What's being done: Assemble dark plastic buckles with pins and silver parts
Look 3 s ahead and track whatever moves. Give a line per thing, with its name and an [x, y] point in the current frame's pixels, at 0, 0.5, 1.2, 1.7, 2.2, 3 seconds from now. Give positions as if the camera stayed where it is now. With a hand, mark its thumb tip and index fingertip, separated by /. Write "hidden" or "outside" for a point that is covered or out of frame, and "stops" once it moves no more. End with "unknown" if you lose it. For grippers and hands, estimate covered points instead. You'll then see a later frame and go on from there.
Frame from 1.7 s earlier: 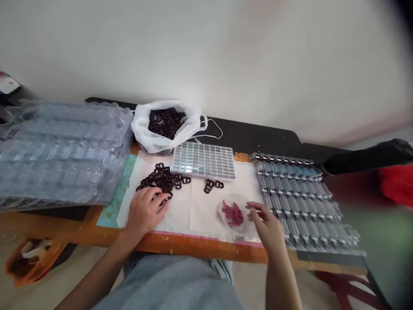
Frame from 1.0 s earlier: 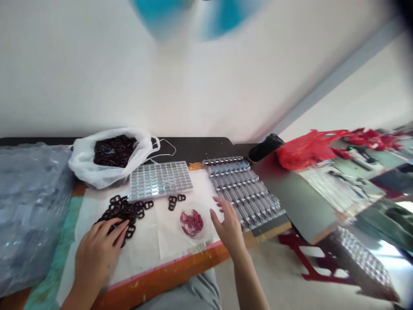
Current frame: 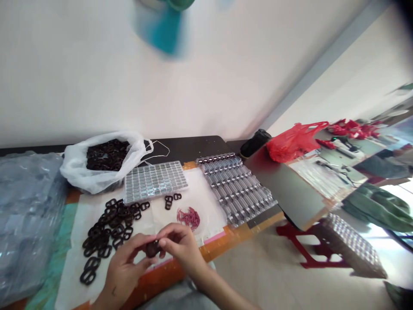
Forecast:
dark plastic buckle: [152, 249] [151, 233] [142, 221] [132, 211] [137, 212] [141, 216]
left hand: [155, 256]/[154, 240] [152, 239]/[157, 223] [137, 226]/[141, 211] [124, 212]/[135, 207] [129, 211]/[141, 206] [135, 215]/[143, 215]
right hand: [158, 243]/[154, 241] [151, 231]/[155, 238] [152, 219]/[158, 222] [171, 167]/[169, 168] [162, 173]/[160, 174] [145, 209]/[141, 213]

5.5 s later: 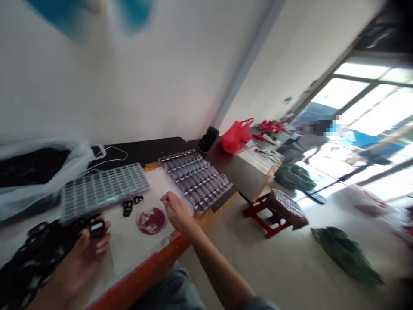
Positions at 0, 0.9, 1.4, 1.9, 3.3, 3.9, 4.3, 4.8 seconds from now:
clear round tub of pink pins: [152, 220] [112, 242] [102, 270] stops
dark plastic buckle: [97, 228] [64, 217] [73, 213] [78, 218] [76, 216] [80, 217] [84, 216] [84, 216]
small silver insert: [97, 226] [64, 215] [72, 211] [78, 215] [74, 214] [79, 215] hidden hidden
left hand: [92, 231]/[98, 218] [60, 215]/[66, 208] [64, 215]/[76, 208] [68, 218]/[85, 209] [64, 219]/[81, 208] [73, 219]/[84, 208] stops
right hand: [166, 201]/[162, 203] [116, 220]/[114, 223] [86, 206]/[85, 209] [84, 211]/[81, 215] [86, 213]/[77, 215] [83, 213]/[82, 215] [85, 210]/[86, 213] [86, 209]/[87, 212]

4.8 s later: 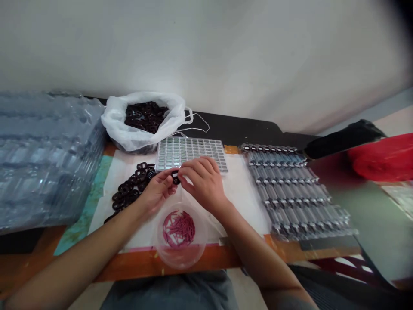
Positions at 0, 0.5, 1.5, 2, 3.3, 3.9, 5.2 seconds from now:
right hand: [180, 172]/[179, 174] [179, 173]/[178, 176] [180, 176]/[173, 174] [181, 173]/[180, 176] [184, 173]/[183, 180] [189, 174]/[183, 174] [181, 181]/[178, 183]

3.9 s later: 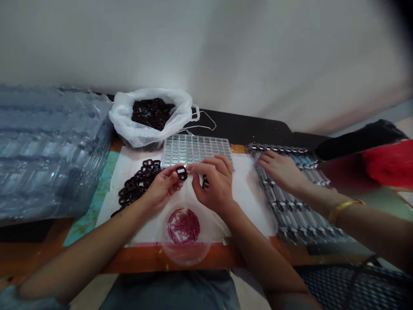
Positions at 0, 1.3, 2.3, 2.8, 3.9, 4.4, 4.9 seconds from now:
dark plastic buckle: [182, 173] [182, 172] [274, 166] [265, 163] [264, 162] stops
small silver insert: [181, 171] [182, 171] hidden hidden hidden [264, 162] [261, 162]
left hand: [177, 172]/[181, 165] [182, 175]/[179, 165] [171, 176]/[176, 172] stops
right hand: [196, 172]/[190, 172] [188, 179]/[184, 181] [273, 170]/[271, 171] [266, 165]/[264, 166] [265, 162]/[261, 159] stops

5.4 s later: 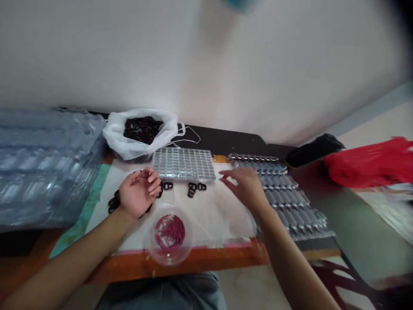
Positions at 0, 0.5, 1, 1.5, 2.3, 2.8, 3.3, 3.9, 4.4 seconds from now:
dark plastic buckle: [168, 186] [167, 186] [169, 185] [171, 182] [163, 180] [164, 179] [165, 180] [163, 179] [158, 175]
left hand: [145, 173]/[149, 173] [147, 173]/[150, 176] [161, 177]/[162, 173] [171, 184]/[171, 178] [161, 173]/[168, 174] [160, 174]/[168, 174] [160, 174]/[168, 175] [157, 174]/[167, 172] [159, 174]/[159, 169]
right hand: [221, 177]/[219, 175] [176, 188]/[168, 189] [172, 188]/[171, 189] [169, 190]/[170, 190] [193, 151]/[192, 154] [171, 170]/[170, 172] [167, 173]/[166, 178] [167, 175]/[161, 177] [164, 179]/[158, 174]

